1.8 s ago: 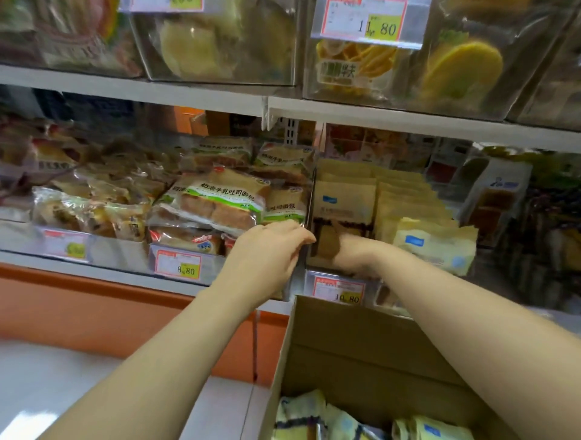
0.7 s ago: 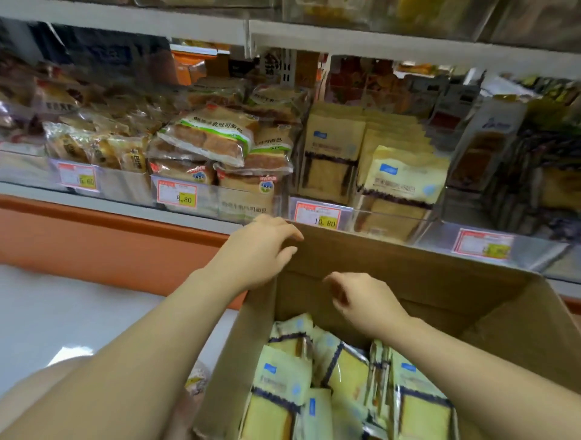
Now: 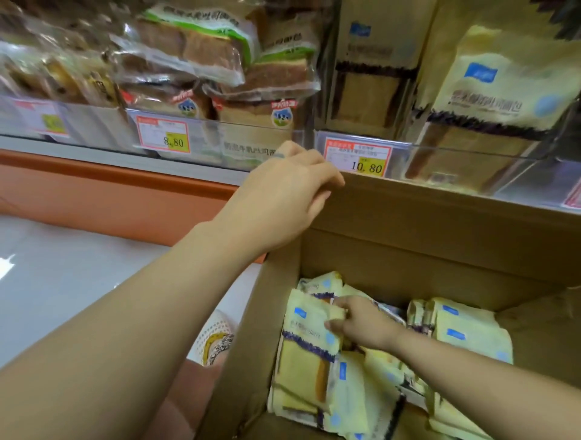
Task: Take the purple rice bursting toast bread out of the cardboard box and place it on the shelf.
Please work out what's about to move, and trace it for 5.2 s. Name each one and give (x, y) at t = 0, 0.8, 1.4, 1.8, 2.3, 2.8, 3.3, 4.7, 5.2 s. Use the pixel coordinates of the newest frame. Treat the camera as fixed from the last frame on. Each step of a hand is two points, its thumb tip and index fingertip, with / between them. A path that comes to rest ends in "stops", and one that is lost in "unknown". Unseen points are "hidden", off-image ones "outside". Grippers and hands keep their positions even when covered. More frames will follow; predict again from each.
yellow purple rice toast packet: (305, 349) (351, 255) (351, 250) (356, 262) (451, 239) (371, 123) (382, 131) hidden (413, 11)
yellow purple rice toast packet: (320, 289) (320, 289) (311, 324) (372, 329) (453, 291) (495, 153) (443, 159) (418, 0) (418, 32)
left hand: (330, 186)/(343, 173) (332, 211)/(335, 216) (332, 219)/(333, 223) (339, 213)/(342, 218) (420, 182)/(409, 191) (326, 84)/(342, 88) (345, 99)/(364, 88) unknown
right hand: (324, 322)/(333, 323) (371, 288)/(376, 274) (332, 342)/(348, 342) (401, 323)/(407, 333) (497, 198)/(484, 180) outside (522, 176)/(524, 160) (416, 42)/outside (461, 4)/outside

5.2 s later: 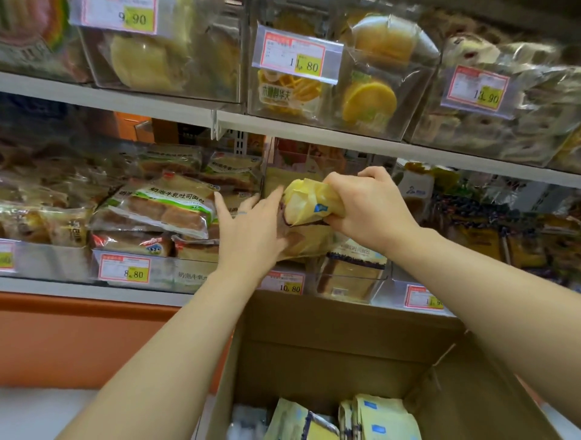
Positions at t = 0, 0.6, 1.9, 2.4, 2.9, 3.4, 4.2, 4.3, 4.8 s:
yellow purple rice toast packet: (304, 222) (280, 230) (293, 203) hidden hidden hidden hidden hidden hidden
yellow purple rice toast packet: (309, 220) (279, 241) (288, 239) stops
yellow purple rice toast packet: outside outside outside outside outside outside outside (310, 430) (405, 433)
yellow purple rice toast packet: (302, 424) (302, 424) (302, 424) (302, 424) outside outside (309, 416) (319, 401) (395, 390)
left hand: (299, 226)/(279, 174) (232, 274)/(243, 245) (276, 311)/(280, 299) (276, 313)/(282, 300) (276, 314)/(283, 303) (276, 315)/(283, 303) (278, 325)/(285, 314) (287, 333)/(290, 323) (337, 382)/(338, 347)
right hand: (325, 214)/(330, 195) (291, 234)/(287, 194) (318, 401)/(313, 391) outside/(302, 410) outside (286, 425)/(279, 430) (299, 400)/(286, 380) (313, 380)/(297, 362) (367, 333)/(386, 334)

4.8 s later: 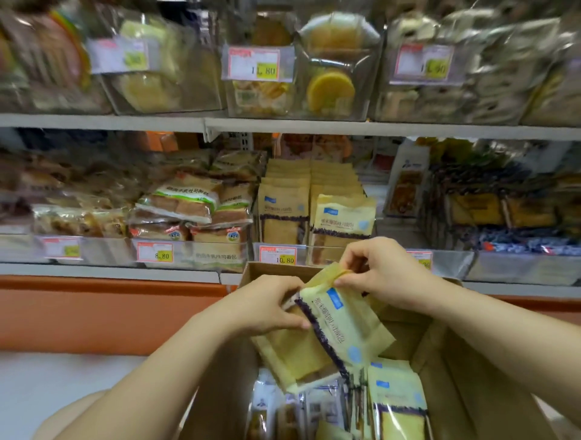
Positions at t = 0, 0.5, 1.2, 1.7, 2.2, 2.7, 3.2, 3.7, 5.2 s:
yellow purple rice toast packet: (325, 334) (261, 229) (217, 206) (239, 211) (275, 187) (292, 199) (282, 220) (285, 233) (276, 228)
yellow purple rice toast packet: (340, 318) (284, 218) (299, 185) (282, 199) (282, 196) (282, 194) stops
left hand: (311, 322)/(314, 297) (248, 213)/(254, 184) (192, 202)/(187, 168) (220, 209)/(212, 178) (255, 191)/(243, 163) (274, 200)/(265, 174) (271, 202)/(271, 164) (268, 219)/(273, 183) (305, 243)/(303, 208)
right hand: (330, 281)/(340, 279) (293, 179)/(297, 185) (346, 163)/(343, 162) (304, 180)/(306, 169) (281, 183)/(289, 151) (303, 189)/(321, 154) (291, 214)/(292, 189) (291, 189)/(296, 179) (320, 256)/(320, 234)

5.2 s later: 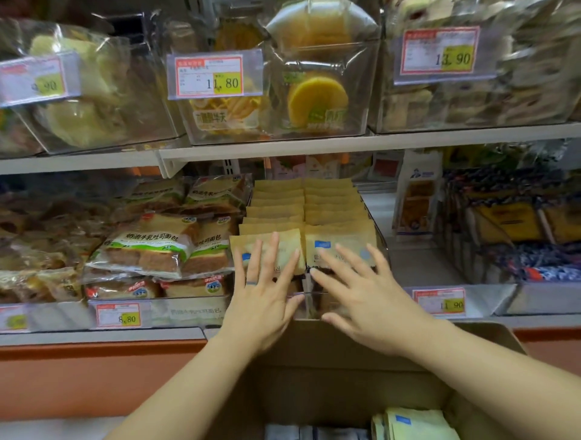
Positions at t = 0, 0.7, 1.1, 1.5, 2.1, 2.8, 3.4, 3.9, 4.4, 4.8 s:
yellow purple rice toast packet: (422, 430) (422, 430) (422, 430) (422, 430) outside outside (411, 382) (350, 324) (374, 230) (351, 183)
yellow purple rice toast packet: (415, 416) (415, 416) (415, 416) (415, 416) (416, 427) (387, 357) (323, 289) (283, 263) (288, 220) (280, 189)
left hand: (303, 293)/(297, 247) (375, 400)/(375, 385) (407, 433)/(397, 417) outside/(401, 428) (402, 424)/(397, 426) (376, 341)/(376, 346) (292, 270)/(295, 249) (310, 300)/(296, 261) (261, 241)/(255, 216) (255, 192)/(248, 179)
right hand: (323, 313)/(320, 278) (443, 397)/(426, 379) (460, 403)/(440, 382) (455, 412)/(436, 383) (454, 412)/(434, 380) (444, 418)/(431, 321) (393, 362)/(390, 294) (353, 307)/(346, 270) (394, 227)/(405, 203) (378, 182)/(373, 168)

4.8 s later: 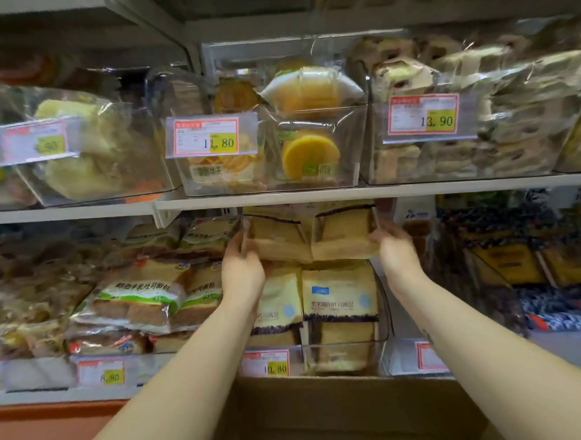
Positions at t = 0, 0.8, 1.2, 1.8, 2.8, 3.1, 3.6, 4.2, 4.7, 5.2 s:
yellow purple rice toast packet: (345, 231) (325, 231) (327, 228) (327, 232) hidden hidden hidden (329, 217) stops
yellow purple rice toast packet: (275, 234) (270, 236) (270, 232) (271, 233) hidden hidden hidden (270, 222) stops
yellow purple rice toast packet: outside outside outside outside outside outside outside outside outside (355, 438)
yellow purple rice toast packet: hidden hidden hidden hidden outside outside outside outside outside (337, 362)
left hand: (250, 238)/(244, 224) (249, 248)/(260, 222) (267, 260)/(284, 229) (279, 258)/(287, 239) outside outside outside outside (372, 426)/(376, 424) outside/(299, 357)
right hand: (372, 227)/(366, 212) (331, 243)/(329, 228) (319, 256)/(308, 241) (332, 265)/(320, 257) outside/(453, 439) outside/(450, 437) outside/(448, 432) outside outside (347, 414)/(347, 367)

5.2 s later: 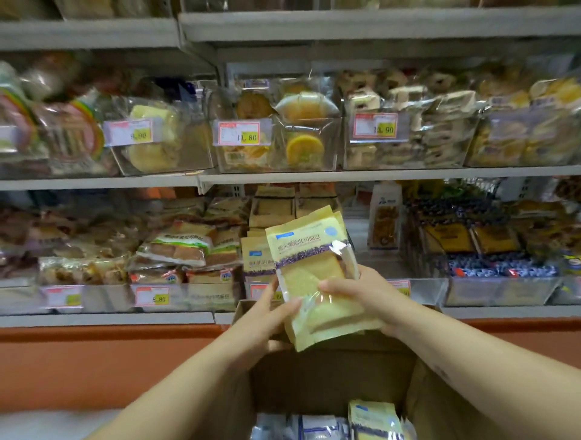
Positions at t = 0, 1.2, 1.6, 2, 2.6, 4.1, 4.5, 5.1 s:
yellow purple rice toast packet: (318, 283) (331, 228) (329, 222) (318, 210) (317, 219) (323, 223) stops
yellow purple rice toast packet: (313, 263) (269, 230) (269, 218) (272, 210) (269, 215) (273, 225) stops
yellow purple rice toast packet: (375, 421) (375, 421) (375, 421) (375, 421) (375, 421) (375, 421) (380, 429) (361, 411)
left hand: (306, 298)/(292, 268) (246, 232)/(245, 220) (250, 215)/(245, 212) (259, 209)/(248, 198) (284, 230)/(277, 217) (338, 372)/(338, 369) (358, 439)/outside (352, 409)/(359, 409)
right hand: (317, 288)/(320, 274) (343, 236)/(360, 209) (337, 226)/(347, 217) (316, 222)/(333, 202) (296, 240)/(301, 217) (388, 366)/(379, 349) (396, 380)/(386, 360) (393, 380)/(384, 361)

